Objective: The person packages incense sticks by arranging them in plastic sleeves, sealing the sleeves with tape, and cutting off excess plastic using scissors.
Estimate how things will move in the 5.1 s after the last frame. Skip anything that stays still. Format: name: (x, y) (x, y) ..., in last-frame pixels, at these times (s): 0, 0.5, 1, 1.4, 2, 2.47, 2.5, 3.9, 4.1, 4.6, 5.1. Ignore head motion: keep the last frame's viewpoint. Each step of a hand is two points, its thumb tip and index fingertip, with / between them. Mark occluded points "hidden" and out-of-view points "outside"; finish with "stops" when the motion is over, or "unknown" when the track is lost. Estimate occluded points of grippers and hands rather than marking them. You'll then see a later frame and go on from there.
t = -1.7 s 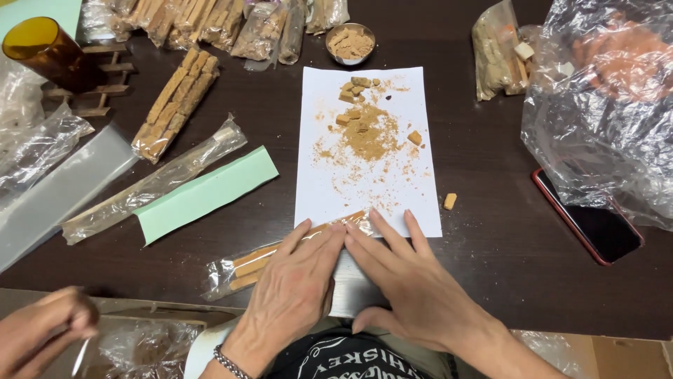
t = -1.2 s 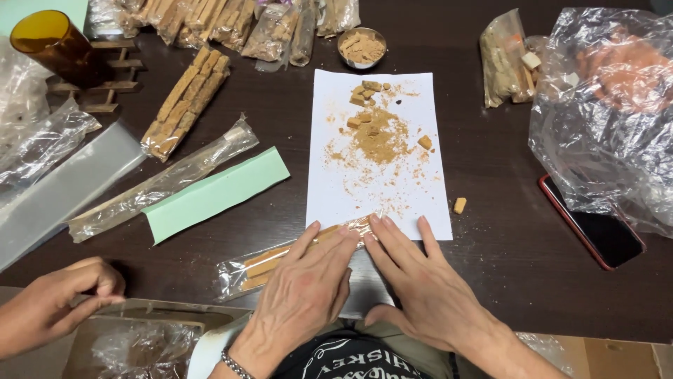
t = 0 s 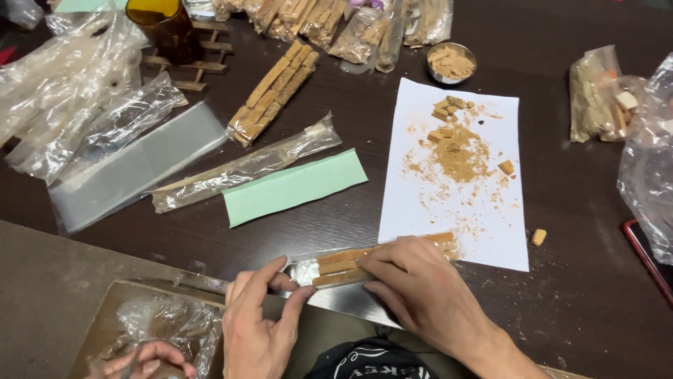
clear plastic sleeve of tan incense sticks: (376, 261) (372, 258) (383, 257) (388, 255) (391, 256) (392, 253) (393, 253) (390, 255) (389, 255) (382, 258) (382, 256)
left hand: (306, 288)/(287, 261) (313, 287)/(279, 247) (312, 280)/(292, 246) (313, 274)/(294, 246) (340, 281)/(333, 267) (332, 261)/(329, 244) (332, 261)/(329, 244) (325, 255)/(331, 250) (319, 258)/(320, 247) (134, 307)/(141, 306) (188, 294)/(200, 308)
right hand: (367, 286)/(359, 266) (403, 274)/(403, 235) (438, 286)/(436, 245) (376, 283)/(373, 269) (363, 269)/(369, 277) (374, 258)/(369, 254) (377, 256)/(371, 250) (426, 325)/(406, 254) (428, 331)/(407, 254) stops

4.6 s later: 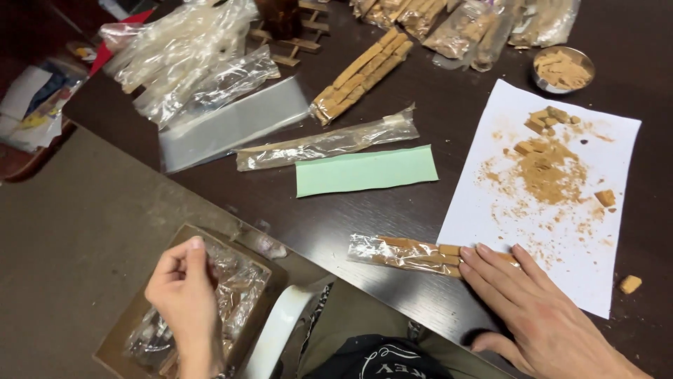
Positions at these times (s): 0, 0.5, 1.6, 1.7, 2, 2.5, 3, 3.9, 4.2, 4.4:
clear plastic sleeve of tan incense sticks: (433, 258) (434, 256) (451, 259) (453, 259) (454, 259) (445, 260) (445, 258) (442, 260) stops
left hand: (204, 243)/(209, 244) (247, 245)/(254, 259) (455, 255)/(441, 278) (451, 255)/(439, 278) (449, 255)/(442, 280) (446, 249)/(410, 261) (435, 299)/(482, 256) (438, 301)/(487, 265) (416, 306)/(465, 258) (419, 290)/(432, 245)
right hand: (467, 346)/(461, 264) (467, 344)/(461, 263) (479, 348)/(468, 265) (479, 348)/(468, 265) (479, 350)/(468, 265) (474, 346)/(468, 266) (476, 347)/(472, 270) (468, 355)/(477, 261) (467, 348)/(473, 265) (466, 348)/(471, 265)

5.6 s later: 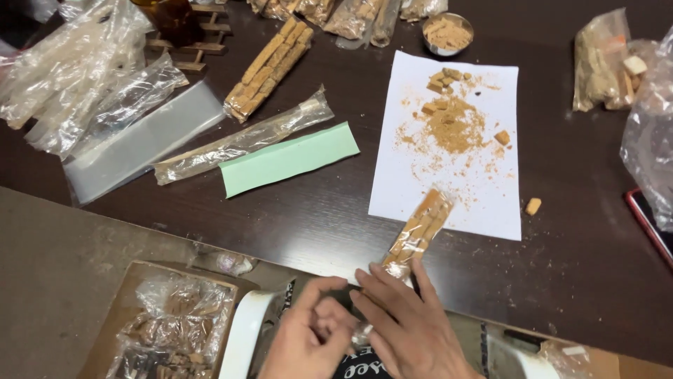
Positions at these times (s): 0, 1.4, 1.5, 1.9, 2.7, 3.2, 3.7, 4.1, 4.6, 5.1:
clear plastic sleeve of tan incense sticks: (410, 246) (418, 231) (419, 231) (427, 228) (427, 226) (428, 224) (423, 225) (425, 224) (427, 223) (418, 226)
left hand: (343, 324)/(348, 288) (422, 304)/(427, 304) (419, 296)/(423, 297) (420, 273)/(416, 281) (424, 269)/(424, 269) (400, 270)/(408, 265) (303, 278)/(306, 282) (227, 269)/(233, 274) (180, 263)/(196, 262) (303, 297)/(301, 307)
right hand: (368, 332)/(351, 296) (433, 307)/(428, 307) (434, 300)/(424, 302) (428, 276)/(425, 284) (391, 345)/(404, 305) (385, 347)/(395, 294) (388, 342)/(389, 301) (388, 344)/(388, 306) (387, 345)/(389, 305) (389, 349)/(384, 309)

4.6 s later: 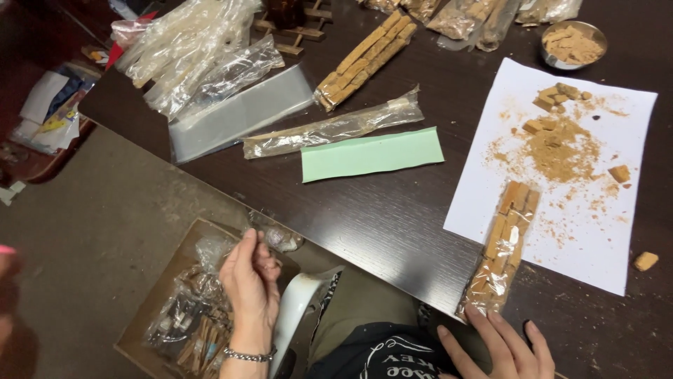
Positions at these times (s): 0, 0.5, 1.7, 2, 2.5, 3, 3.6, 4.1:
clear plastic sleeve of tan incense sticks: (502, 251) (491, 252) (495, 254) (503, 256) (515, 257) (515, 264) (520, 262) (523, 286)
left hand: (249, 234)/(263, 237) (371, 301)/(364, 309) (486, 284)/(479, 276) (510, 276)/(510, 281) (488, 355)/(511, 322) (489, 337)/(510, 323) (496, 344)/(507, 336) outside/(520, 376)
right hand: (433, 366)/(440, 326) (434, 371)/(439, 330) outside/(441, 339) outside/(441, 337) outside/(470, 366) (478, 351)/(493, 249) (534, 302)/(507, 212) (605, 295)/(544, 202)

